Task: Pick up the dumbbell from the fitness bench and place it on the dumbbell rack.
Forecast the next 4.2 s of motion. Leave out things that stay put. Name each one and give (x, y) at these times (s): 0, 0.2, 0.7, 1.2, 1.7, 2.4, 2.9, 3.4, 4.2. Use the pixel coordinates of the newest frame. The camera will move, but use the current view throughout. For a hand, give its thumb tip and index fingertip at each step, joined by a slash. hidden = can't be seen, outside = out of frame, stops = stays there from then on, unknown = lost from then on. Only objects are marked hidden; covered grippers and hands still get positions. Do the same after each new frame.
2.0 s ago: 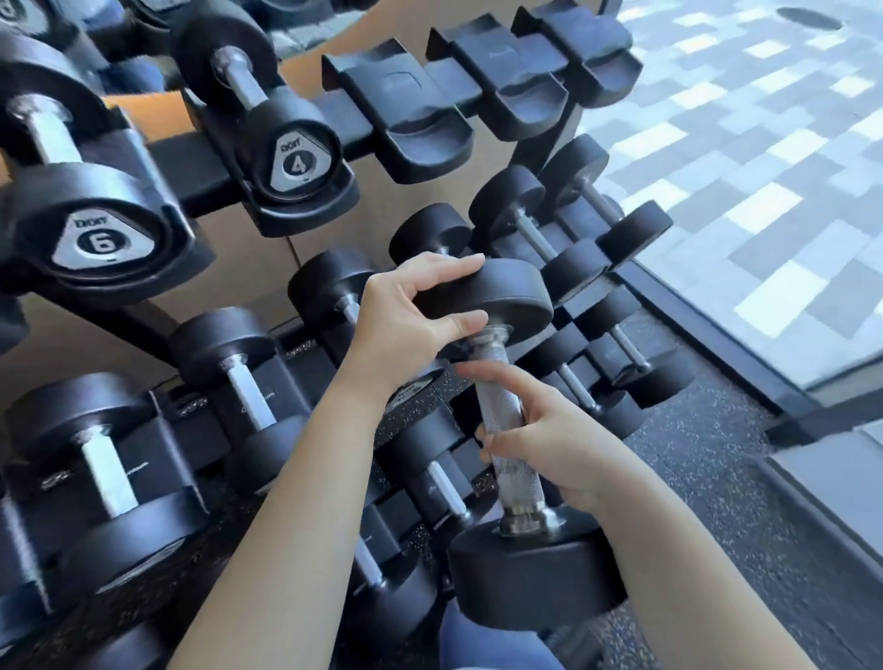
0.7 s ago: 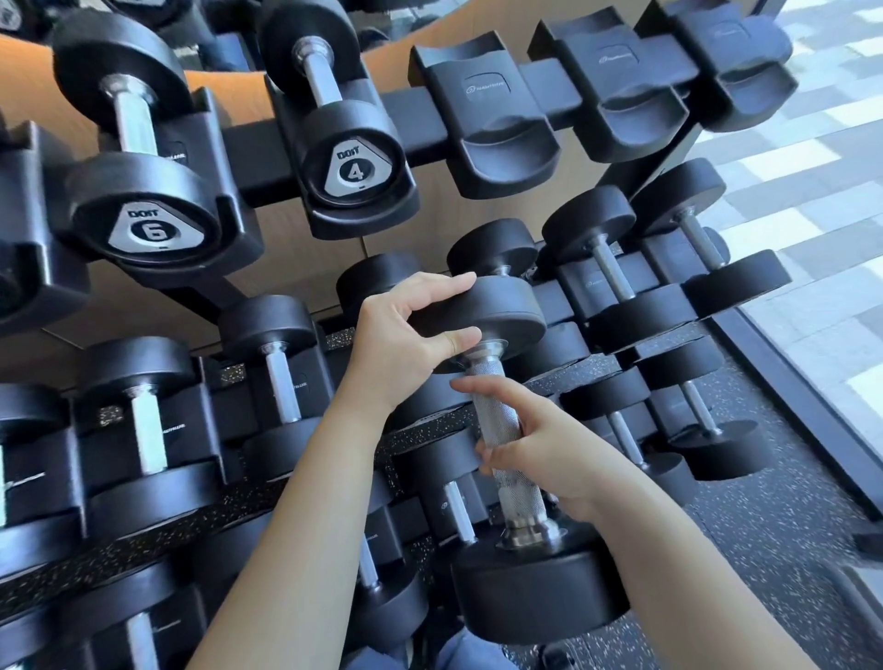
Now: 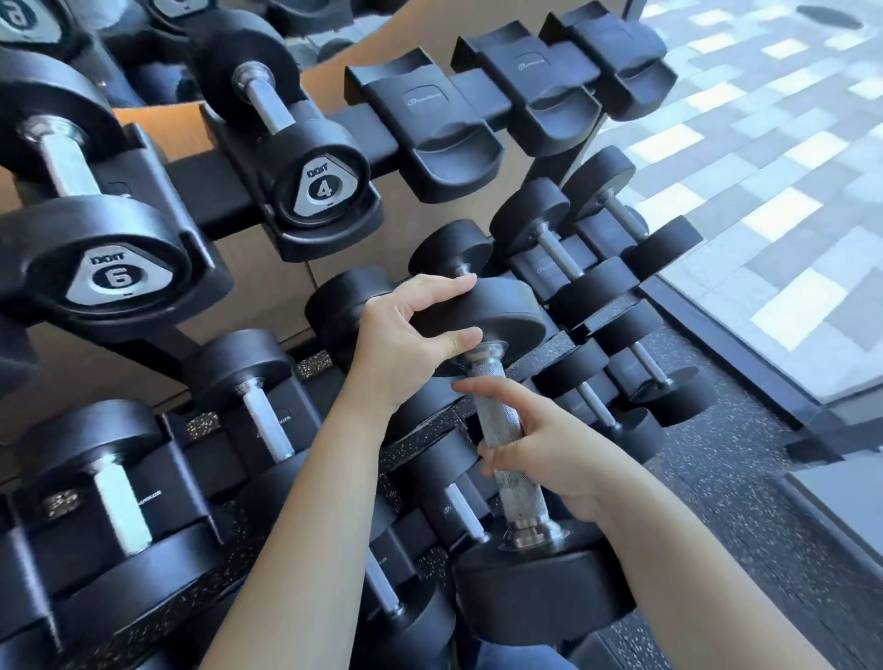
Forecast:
black dumbbell marked 4: (506, 449) (485, 467) (515, 452) (639, 282) (621, 145) (506, 77) (469, 60) (444, 56) (443, 45)
left hand: (484, 333)/(479, 275) (482, 346)/(484, 286) (508, 340)/(509, 284) (587, 230)/(584, 184) (564, 121)/(556, 76) (455, 41)/outside (427, 17)/outside (403, 7)/outside (414, 47)/(395, 18)
right hand: (496, 453)/(443, 386) (478, 467)/(434, 395) (500, 461)/(466, 388) (597, 326)/(559, 272) (585, 205)/(548, 161) (485, 121)/(452, 86) (450, 89)/(421, 59) (429, 79)/(400, 49) (431, 84)/(412, 65)

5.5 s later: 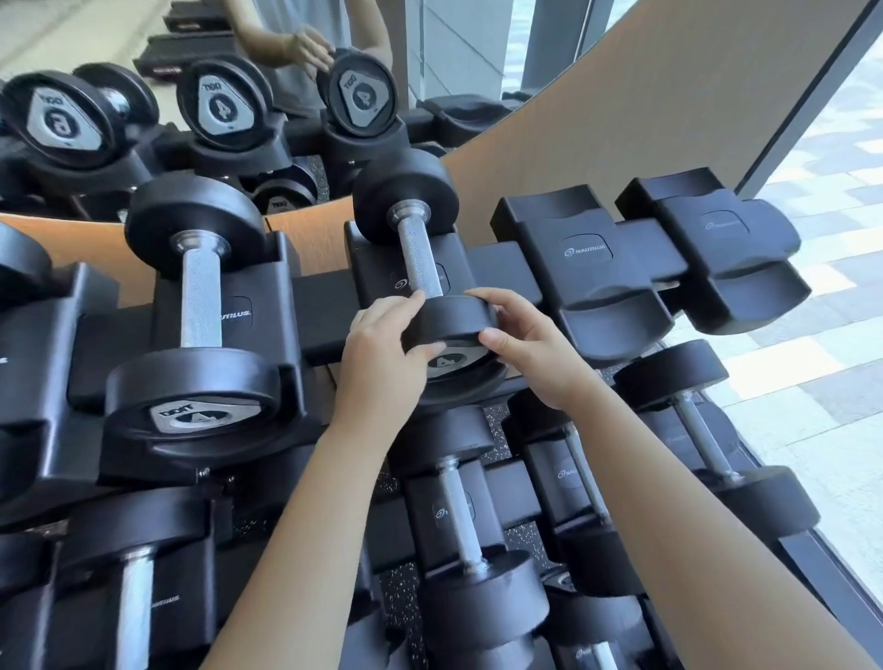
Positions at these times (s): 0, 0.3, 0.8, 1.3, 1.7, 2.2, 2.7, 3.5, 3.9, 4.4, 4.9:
left hand: (433, 342)/(417, 288) (440, 346)/(419, 294) (410, 356)/(394, 307) (426, 342)/(416, 292) (445, 339)/(424, 289) (423, 386)/(411, 330) (479, 557)/(470, 499) outside outside unknown
right hand: (466, 334)/(465, 294) (480, 332)/(474, 295) (440, 339)/(432, 287) (457, 334)/(455, 294) (475, 335)/(470, 294) (486, 346)/(485, 301) (567, 532)/(567, 470) outside outside unknown

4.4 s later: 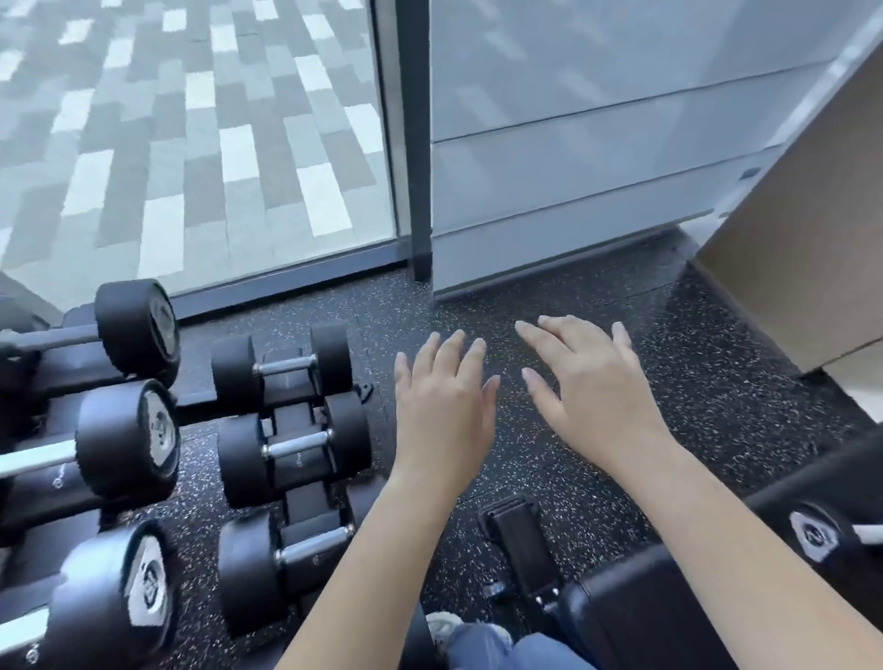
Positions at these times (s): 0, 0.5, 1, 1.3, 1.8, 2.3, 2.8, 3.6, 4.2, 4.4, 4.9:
small black dumbbell marked 2: (862, 535) (862, 535) (862, 535) (862, 535) (862, 535) (862, 535) (862, 535) (862, 535) (866, 533) (865, 532) outside
left hand: (492, 379)/(473, 354) (678, 463)/(651, 424) outside outside outside outside outside (879, 554)/(844, 524) (861, 551)/(840, 510) (861, 550)/(833, 506) (877, 558)/(854, 516)
right hand: (528, 369)/(525, 330) (730, 471)/(720, 421) outside outside outside outside outside (861, 552)/(851, 522) (836, 542)/(824, 518) (834, 541)/(823, 519) (849, 572)/(852, 564)

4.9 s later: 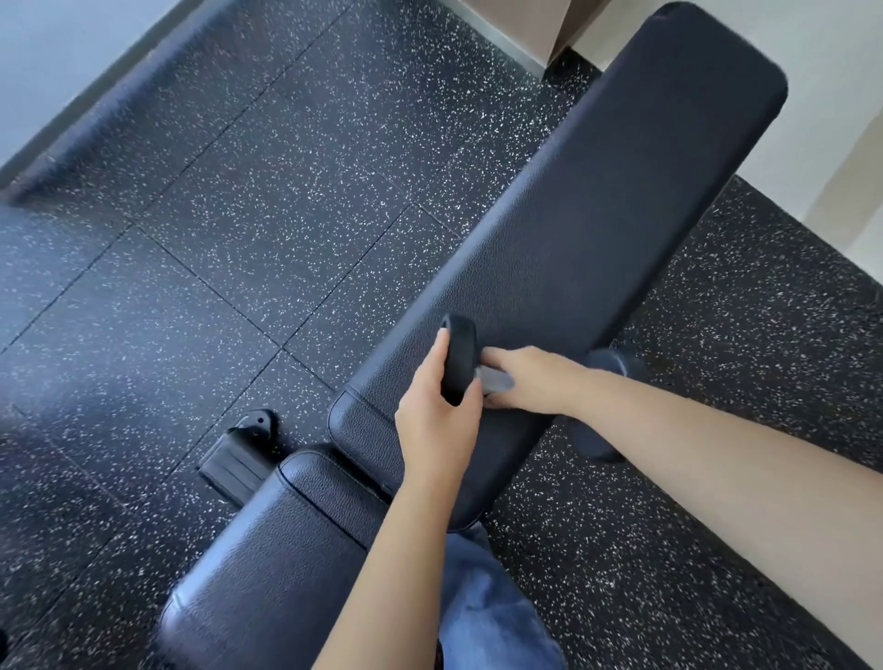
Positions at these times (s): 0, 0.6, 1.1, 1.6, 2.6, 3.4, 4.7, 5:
small black dumbbell marked 2: (531, 387) (397, 592) hidden hidden hidden hidden hidden hidden
left hand: (479, 379)/(446, 322) (200, 518)/(96, 406) unknown
right hand: (475, 401)/(488, 378) (347, 609)/(299, 480) unknown

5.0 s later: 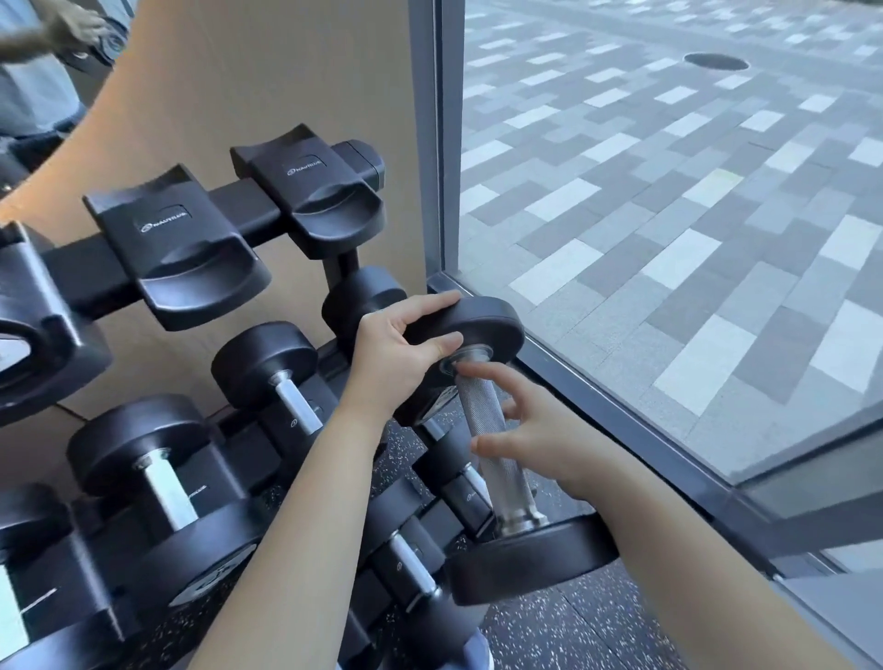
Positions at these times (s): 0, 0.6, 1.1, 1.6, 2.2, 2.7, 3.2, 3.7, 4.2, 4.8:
small black dumbbell marked 2: (494, 445) (482, 324) (429, 265) (381, 231) (337, 194) (321, 188) (314, 189) (305, 163) stops
left hand: (460, 337)/(462, 289) (442, 216)/(439, 171) (381, 163)/(369, 122) (327, 134)/(312, 98) (280, 103)/(262, 67) (265, 103)/(250, 72) (263, 102)/(246, 72) (320, 149)/(307, 119) (323, 172)/(310, 141) (320, 188)/(303, 162)
right hand: (465, 442)/(448, 363) (457, 297)/(435, 239) (409, 231)/(378, 182) (355, 194)/(326, 150) (306, 163)/(279, 117) (287, 150)/(265, 113) (288, 152)/(268, 115) (325, 144)/(309, 112) (342, 164)/(332, 135) (347, 172)/(336, 141)

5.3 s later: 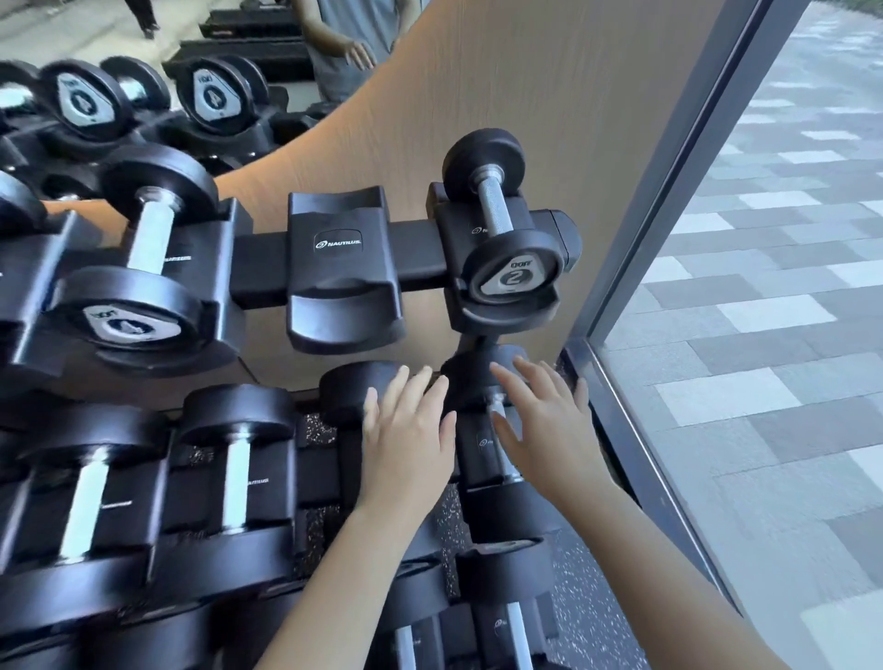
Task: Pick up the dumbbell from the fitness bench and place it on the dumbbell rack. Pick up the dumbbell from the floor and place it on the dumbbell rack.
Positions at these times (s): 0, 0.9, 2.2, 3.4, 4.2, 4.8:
left hand: (445, 423)/(440, 390) outside unknown
right hand: (497, 424)/(498, 377) outside unknown

